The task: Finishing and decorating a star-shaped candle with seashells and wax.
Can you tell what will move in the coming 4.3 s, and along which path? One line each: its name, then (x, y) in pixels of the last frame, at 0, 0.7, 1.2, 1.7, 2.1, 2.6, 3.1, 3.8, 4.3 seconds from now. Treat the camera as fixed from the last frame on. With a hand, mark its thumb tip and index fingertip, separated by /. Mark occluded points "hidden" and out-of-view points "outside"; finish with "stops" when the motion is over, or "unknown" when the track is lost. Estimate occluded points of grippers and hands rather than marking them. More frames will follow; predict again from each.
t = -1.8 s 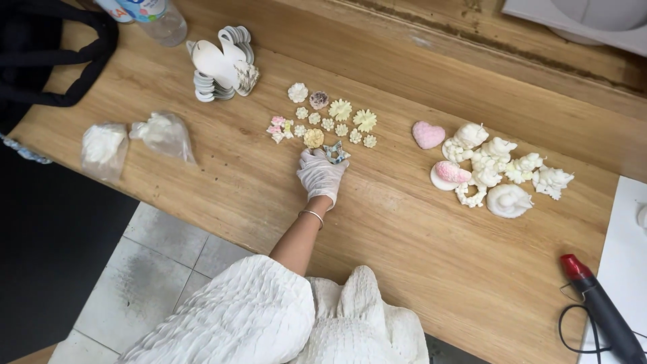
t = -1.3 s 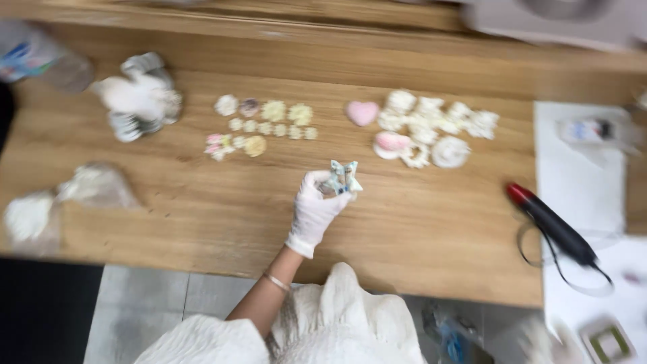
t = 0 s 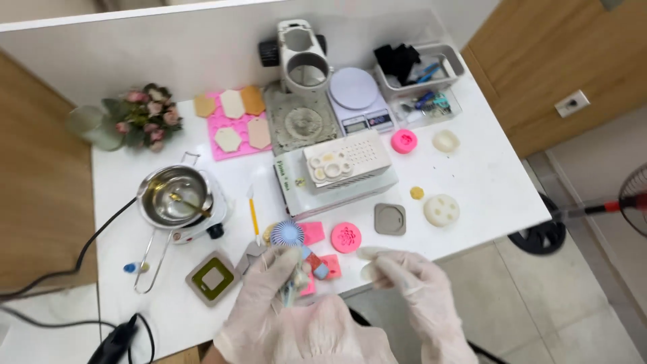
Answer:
blue star-shaped seashell candle: (293, 281) (372, 203) (412, 189) (421, 178) (417, 180) (419, 180) (430, 131) (468, 161) (342, 284)
awl with wooden handle: hidden hidden hidden hidden hidden hidden hidden (510, 105) (483, 195)
left hand: (290, 253)/(295, 251) (363, 196)/(357, 188) (404, 189)/(394, 182) (412, 181)/(404, 174) (410, 178)/(402, 177) (411, 179)/(404, 178) (441, 143)/(406, 132) (489, 193)/(445, 134) (376, 306)/(336, 218)
right hand: (383, 261)/(377, 264) (476, 133)/(471, 126) (453, 77)/(449, 72) (425, 108)/(412, 93) (430, 116)/(420, 105) (439, 116)/(438, 116) (422, 125)/(425, 127) (509, 106)/(515, 91) (492, 194)/(472, 205)

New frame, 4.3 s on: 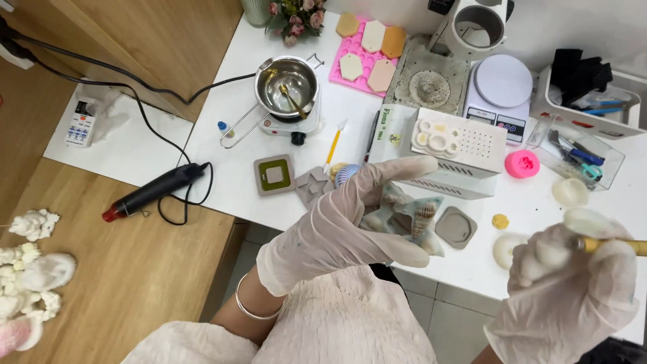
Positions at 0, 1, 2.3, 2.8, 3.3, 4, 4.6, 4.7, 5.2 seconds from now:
blue star-shaped seashell candle: (404, 219) (409, 230) (429, 210) (425, 191) (425, 176) (433, 209) (426, 214) stops
awl with wooden handle: (607, 246) (577, 273) (569, 242) (587, 244) outside (586, 223) (554, 226) (554, 226) (550, 223)
left hand: (420, 266)/(425, 165) (414, 203)/(442, 175) (426, 225)/(444, 170) (372, 143)/(434, 144) (384, 140)/(428, 122) (414, 204)/(438, 177) (418, 235)/(425, 195) (418, 234)/(428, 194) (418, 226)/(428, 191)
right hand: (622, 250)/(581, 249) (599, 270)/(567, 263) (616, 242)/(550, 252) (623, 246)/(585, 257) (643, 308)/(616, 303) outside/(586, 195) (609, 231)/(530, 225) (605, 235)/(528, 227) (594, 227)/(532, 219)

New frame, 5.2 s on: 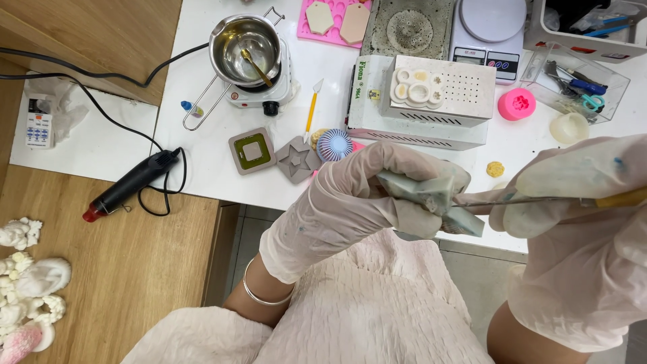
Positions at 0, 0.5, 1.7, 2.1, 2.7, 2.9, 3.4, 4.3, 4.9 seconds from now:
blue star-shaped seashell candle: (431, 202) (433, 197) (441, 217) (439, 196) (466, 166) (467, 173) (467, 176) (463, 191) (469, 227)
awl with wooden handle: (580, 202) (577, 197) hidden (610, 200) (606, 149) (593, 146) (618, 170) (625, 199) (612, 223)
left hand: (423, 220)/(432, 177) (425, 216)/(434, 171) (431, 233)/(435, 193) (439, 225)/(448, 158) (477, 233)/(457, 116) (484, 248)/(464, 121) (457, 216)/(445, 103) (453, 218)/(466, 133) (455, 244)/(482, 188)
right hand: (643, 209)/(555, 196) (642, 193)/(556, 190) unknown

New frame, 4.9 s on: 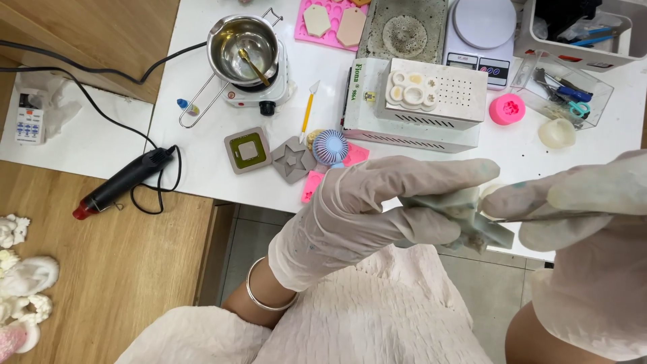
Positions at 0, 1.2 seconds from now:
blue star-shaped seashell candle: (461, 217) (447, 199)
left hand: (448, 234)/(473, 179) (438, 215)/(461, 156)

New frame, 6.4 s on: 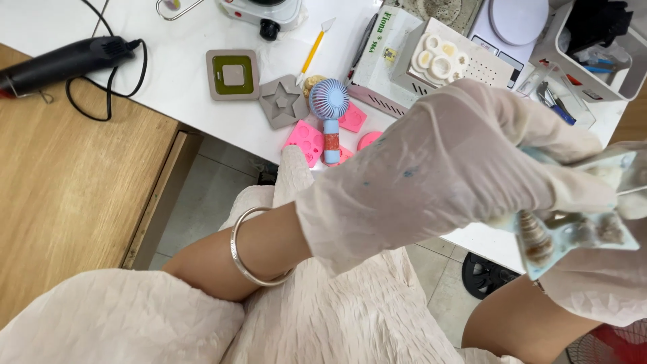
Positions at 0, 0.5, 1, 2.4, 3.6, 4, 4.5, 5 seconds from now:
blue star-shaped seashell candle: (571, 210) (548, 250) (549, 266) (579, 209) (560, 210) (548, 218) (525, 242) (479, 261)
awl with wooden handle: hidden outside outside outside outside outside outside (555, 341)
left hand: (604, 198)/(602, 162) (520, 244)/(540, 218) (511, 245)/(513, 223) (583, 209)/(568, 175) (630, 164)/(587, 177) (597, 180)/(572, 179) (526, 256)/(539, 222) (511, 281)/(519, 240)

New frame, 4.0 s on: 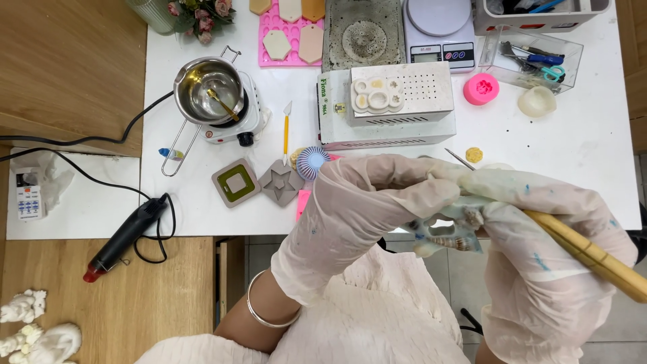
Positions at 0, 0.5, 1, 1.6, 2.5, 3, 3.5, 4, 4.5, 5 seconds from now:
blue star-shaped seashell candle: (447, 226) (447, 253) (438, 277) (462, 232) (497, 143) (505, 136) (514, 129) (505, 130) (509, 124) (552, 114)
awl with wooden handle: (554, 227) (555, 322) (537, 340) outside (550, 165) (538, 152) (554, 126) stops
left hand: (444, 190)/(449, 183) (432, 274)/(423, 242) (422, 306)/(406, 268) (450, 263)/(459, 218) (501, 157)/(500, 131) (505, 152)/(501, 127) (512, 142)/(507, 120) (507, 141)/(497, 128) (511, 133)/(500, 117) (554, 114)/(542, 106)
right hand: (497, 207)/(520, 199) (510, 262)/(475, 244) (495, 310)/(473, 276) (550, 268)/(544, 244) (519, 175)/(512, 161) (506, 186)/(493, 163) (587, 105)/(571, 87) (525, 117)/(523, 108) (526, 105)/(525, 103) (598, 40)/(594, 41)

